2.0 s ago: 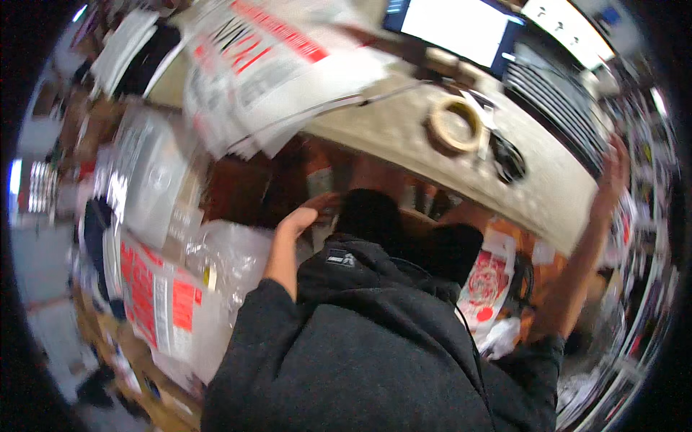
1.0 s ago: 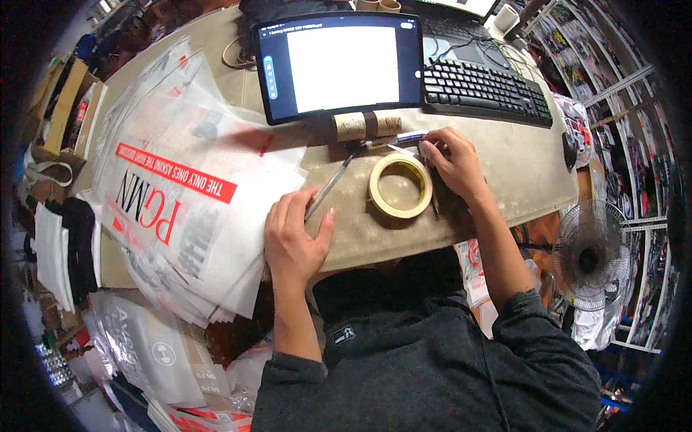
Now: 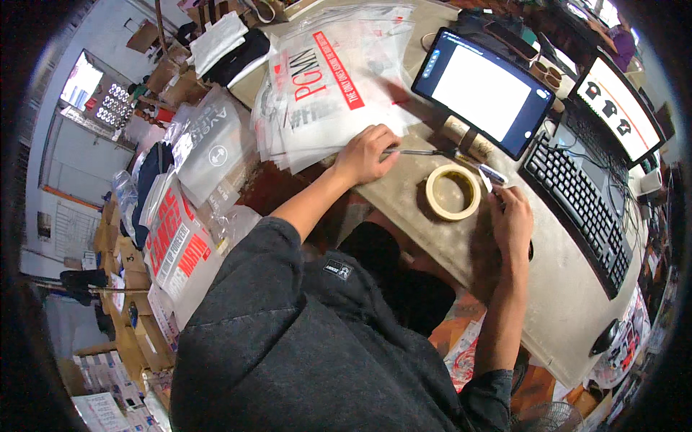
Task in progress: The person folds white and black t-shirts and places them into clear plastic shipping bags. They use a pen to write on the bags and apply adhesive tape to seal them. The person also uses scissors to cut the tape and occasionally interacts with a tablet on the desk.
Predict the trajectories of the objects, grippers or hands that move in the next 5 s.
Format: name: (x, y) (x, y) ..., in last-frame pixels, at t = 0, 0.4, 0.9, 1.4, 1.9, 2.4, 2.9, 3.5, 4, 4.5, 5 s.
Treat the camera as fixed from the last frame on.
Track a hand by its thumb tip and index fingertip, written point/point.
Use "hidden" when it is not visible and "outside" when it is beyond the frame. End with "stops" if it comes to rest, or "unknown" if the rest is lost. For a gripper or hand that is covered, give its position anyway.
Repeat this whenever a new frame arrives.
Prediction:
black-handled scissors: (494, 195) (538, 230) (554, 257) stops
silver stylus: (482, 219) (482, 219) (492, 197) (538, 134) (502, 149) (513, 159) (524, 219) (513, 234) stops
folded white t-shirt: (217, 43) (217, 43) (217, 43) (217, 43) (217, 43) (217, 43) (217, 43) (217, 44) (225, 40) (346, 129) (347, 135)
left hand: (395, 154)/(396, 143) (387, 159)/(390, 148) (392, 158)/(395, 145) (417, 57)/(434, 68) (421, 63)/(436, 71) (422, 66)/(436, 74) (275, 33)/(284, 26) (210, 61)/(211, 49) (211, 47)/(209, 43) (311, 166)/(318, 145) (347, 101)/(349, 85)
right hand: (492, 197)/(495, 190) (542, 232)/(544, 225) (498, 222)/(497, 209) (548, 138)/(539, 123) (501, 139)/(500, 136) (513, 145)/(512, 144) (506, 228)/(525, 212) (487, 245)/(508, 224) (493, 243)/(509, 227) (495, 239)/(509, 227) (498, 239)/(511, 223)

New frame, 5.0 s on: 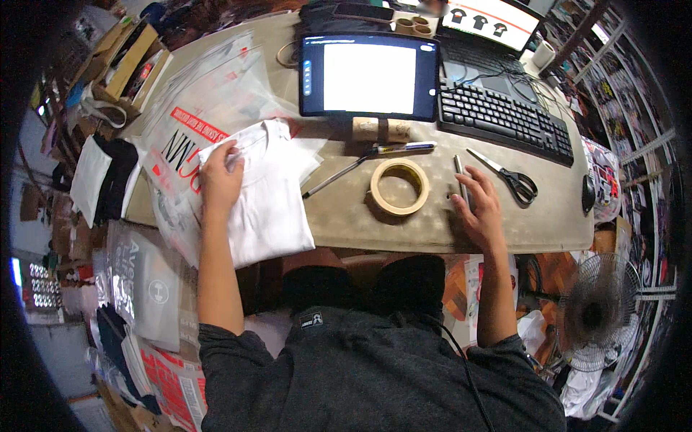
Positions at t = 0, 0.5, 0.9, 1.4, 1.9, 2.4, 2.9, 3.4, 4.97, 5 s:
black-handled scissors: (508, 177) (508, 177) (508, 177) (508, 177) (512, 182) (514, 219) (411, 305) (405, 287) (517, 211) (517, 211)
masking tape roll: (399, 187) (401, 184) (406, 220) (408, 241) (387, 235) (375, 238) (423, 198) (420, 201) (445, 193) (445, 193)
left hand: (242, 161)/(235, 144) (247, 179)/(244, 167) (381, 225)/(370, 218) (377, 251)/(374, 256) (355, 251)/(359, 255) (336, 263)/(341, 265) (368, 229)/(378, 227) (372, 227)/(379, 231) (243, 148)/(237, 147) (242, 149)/(235, 148)
right hand: (458, 198)/(460, 178) (406, 211)/(403, 202) (415, 252)/(414, 234) (454, 226)/(445, 216) (532, 213)/(534, 204) (520, 250)/(527, 245) (407, 354)/(411, 293) (391, 323)/(402, 274) (418, 189)/(414, 177) (407, 189)/(403, 175)

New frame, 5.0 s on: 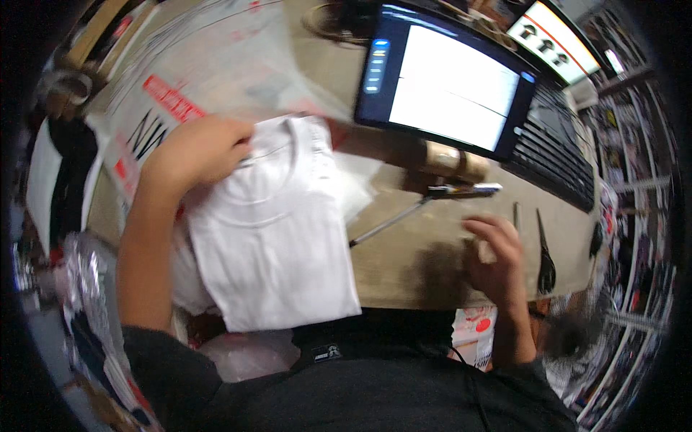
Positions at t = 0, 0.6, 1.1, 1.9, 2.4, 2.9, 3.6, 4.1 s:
clear ballpoint pen: (389, 221) (469, 265) (574, 321) (498, 296) (490, 298) (491, 294) stops
folded white t-shirt: (272, 225) (283, 231) (454, 342) (439, 287) (434, 292) stops
left hand: (245, 150)/(234, 145) (213, 172)/(209, 152) (444, 307)/(451, 295) (434, 273)/(435, 244) (426, 269)/(429, 235) (422, 268)/(421, 239) stops
right hand: (469, 241)/(469, 226) (454, 248)/(460, 238) (571, 283)/(565, 263) (465, 262)/(464, 271) (451, 265)/(457, 276) (453, 263)/(459, 276) (455, 259)/(459, 274) (457, 259)/(461, 272)

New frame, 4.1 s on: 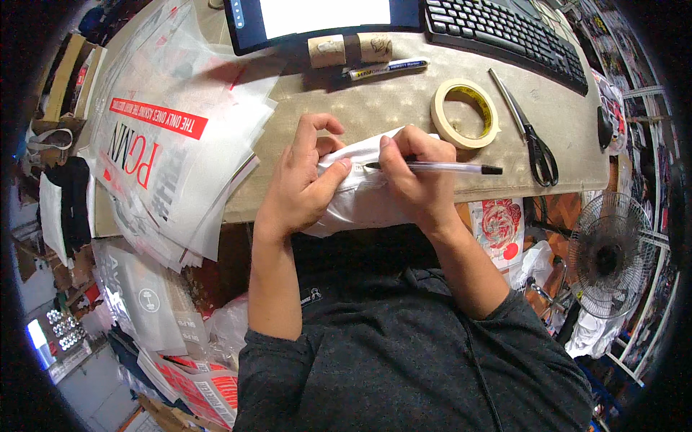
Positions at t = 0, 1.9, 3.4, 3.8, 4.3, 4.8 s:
clear ballpoint pen: (434, 167) (465, 127) (440, 150) (446, 149) (451, 149) (447, 145)
folded white t-shirt: (365, 186) (180, 366) (193, 388) stops
PGMN printed transfer sheet: (154, 143) (154, 143) (160, 154) (149, 136) (167, 122) (149, 108)
left hand: (344, 163)/(335, 131) (190, 392)/(182, 391) (144, 209)/(135, 195) (156, 152)/(155, 108) (159, 163)/(131, 170) (159, 127)/(130, 123)
right hand: (380, 143)/(396, 159) (403, 100)/(391, 100) (395, 132)/(390, 130) (399, 125)/(393, 124) stops

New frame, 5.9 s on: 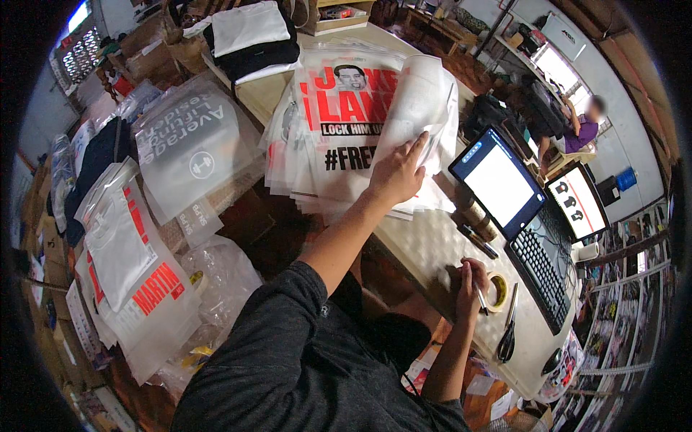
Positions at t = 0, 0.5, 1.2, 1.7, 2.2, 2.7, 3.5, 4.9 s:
PGMN printed transfer sheet: (416, 113) (398, 118) (415, 158) (391, 132) (414, 151) (429, 140) (417, 150) (414, 127)
red and black portrait transfer sheets: (351, 113) (341, 109) (403, 99) (325, 101) (389, 98) (399, 123) (403, 118) (404, 106)
left hand: (421, 167)/(423, 132) (335, 146)/(312, 125) (390, 130)/(383, 104) (341, 139)/(333, 117) (398, 138)/(399, 119) (360, 119)/(344, 106) (421, 148)/(428, 132) (420, 144)/(432, 135)

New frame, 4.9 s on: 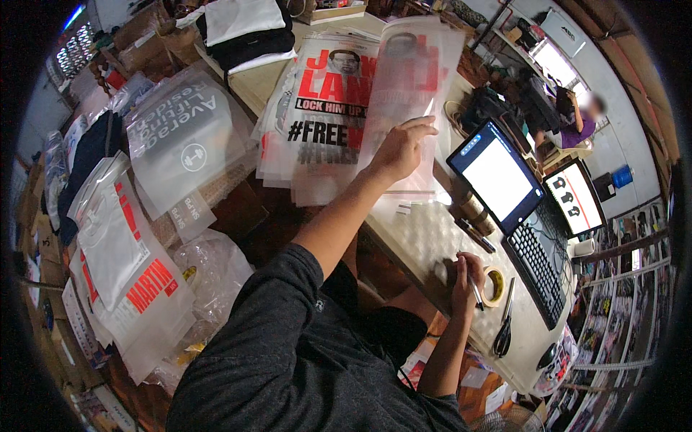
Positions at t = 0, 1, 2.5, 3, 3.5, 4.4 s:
clear ballpoint pen: (475, 289) (474, 289) (474, 290) (475, 290) (486, 320) (495, 357)
PGMN printed transfer sheet: (411, 119) (408, 132) (405, 122) (407, 112) (382, 121) (401, 105)
red and black portrait transfer sheets: (402, 97) (384, 89) (391, 89) (402, 98) (381, 106) (396, 92)
left hand: (417, 136)/(430, 127) (398, 124)/(397, 115) (400, 131)/(408, 117) (427, 148)/(431, 137) (379, 138)/(369, 116) (434, 120)/(433, 104)
right hand: (461, 258)/(459, 256) (462, 258)/(459, 256) (461, 258)/(459, 256) (463, 260)/(460, 257) (491, 301)/(497, 297) (499, 346)/(506, 347)

